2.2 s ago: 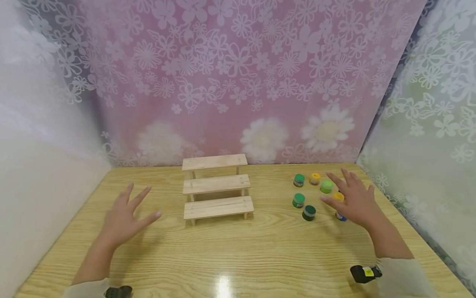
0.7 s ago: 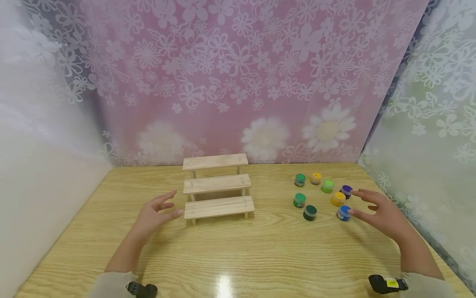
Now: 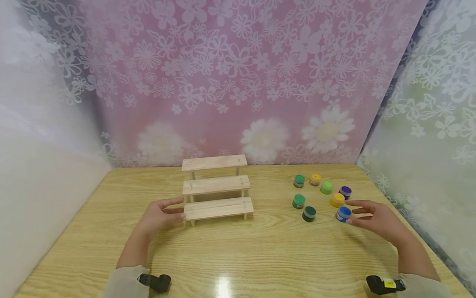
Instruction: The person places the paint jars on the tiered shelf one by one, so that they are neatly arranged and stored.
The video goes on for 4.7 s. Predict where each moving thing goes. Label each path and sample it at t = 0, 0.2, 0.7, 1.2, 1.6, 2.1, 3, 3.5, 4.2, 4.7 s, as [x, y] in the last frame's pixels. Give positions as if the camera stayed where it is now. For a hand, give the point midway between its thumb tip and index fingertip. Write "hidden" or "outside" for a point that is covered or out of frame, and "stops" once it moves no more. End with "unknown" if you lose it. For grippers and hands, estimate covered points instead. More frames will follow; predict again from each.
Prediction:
blue paint jar: [344, 214] [344, 214] [344, 214] [343, 214] [340, 213] [334, 204] [320, 196] [312, 192] [299, 188] [289, 185]
right hand: [350, 210] [349, 210] [347, 211] [346, 211] [344, 209] [339, 200] [326, 193] [318, 190] [307, 187] [296, 183]

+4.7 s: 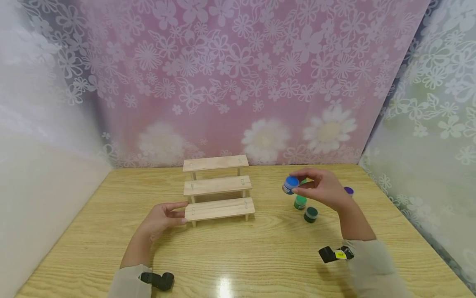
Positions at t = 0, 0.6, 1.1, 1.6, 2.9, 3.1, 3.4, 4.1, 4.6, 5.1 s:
blue paint jar: [291, 185] [275, 181] [263, 177] [251, 173] [223, 166] [219, 165] [212, 163] [201, 159] [197, 160] [196, 161]
right hand: [298, 184] [282, 179] [268, 176] [256, 172] [227, 163] [224, 163] [217, 160] [206, 157] [202, 158] [201, 158]

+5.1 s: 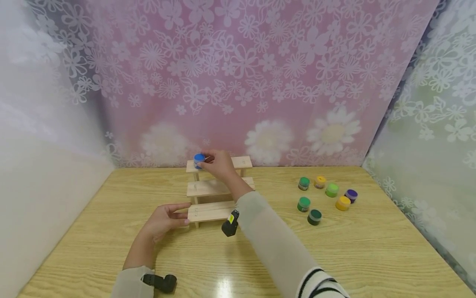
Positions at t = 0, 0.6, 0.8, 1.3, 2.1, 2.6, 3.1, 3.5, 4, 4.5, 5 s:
right hand: [205, 158] [209, 158] [211, 159] [215, 162] [227, 171] [241, 177] [252, 184] [262, 189] [279, 197] [300, 197] [316, 201]

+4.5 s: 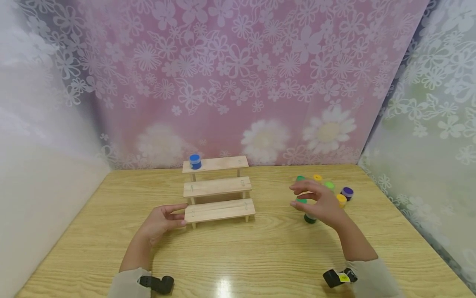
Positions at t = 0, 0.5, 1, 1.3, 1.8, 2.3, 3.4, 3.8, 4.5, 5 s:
dark green paint jar: [310, 218] [310, 218] [310, 218] [310, 218] [310, 218] [311, 217] [299, 204] [289, 198] [271, 189] [261, 182]
right hand: [296, 196] [312, 199] [317, 203] [318, 207] [316, 212] [315, 213] [302, 202] [294, 197] [276, 188] [266, 181]

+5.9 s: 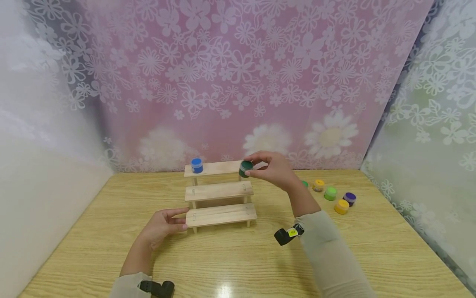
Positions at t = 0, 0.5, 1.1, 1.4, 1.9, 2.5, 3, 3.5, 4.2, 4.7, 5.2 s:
dark green paint jar: [245, 169] [235, 164] [225, 163] [220, 164] stops
right hand: [249, 168] [237, 162] [227, 162] [223, 162] [221, 162] [225, 160] [235, 160] [245, 165] [258, 176] [270, 183] [282, 191]

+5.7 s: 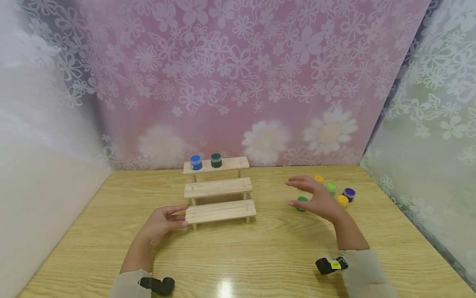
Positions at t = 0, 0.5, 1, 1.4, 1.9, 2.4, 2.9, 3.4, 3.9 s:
green paint jar: [302, 203] [302, 203] [302, 203] [301, 204] [298, 203] [290, 197] [283, 194] [272, 187] [264, 176]
right hand: [292, 192] [302, 195] [305, 201] [305, 202] [302, 198] [294, 194] [285, 193] [275, 186] [267, 175]

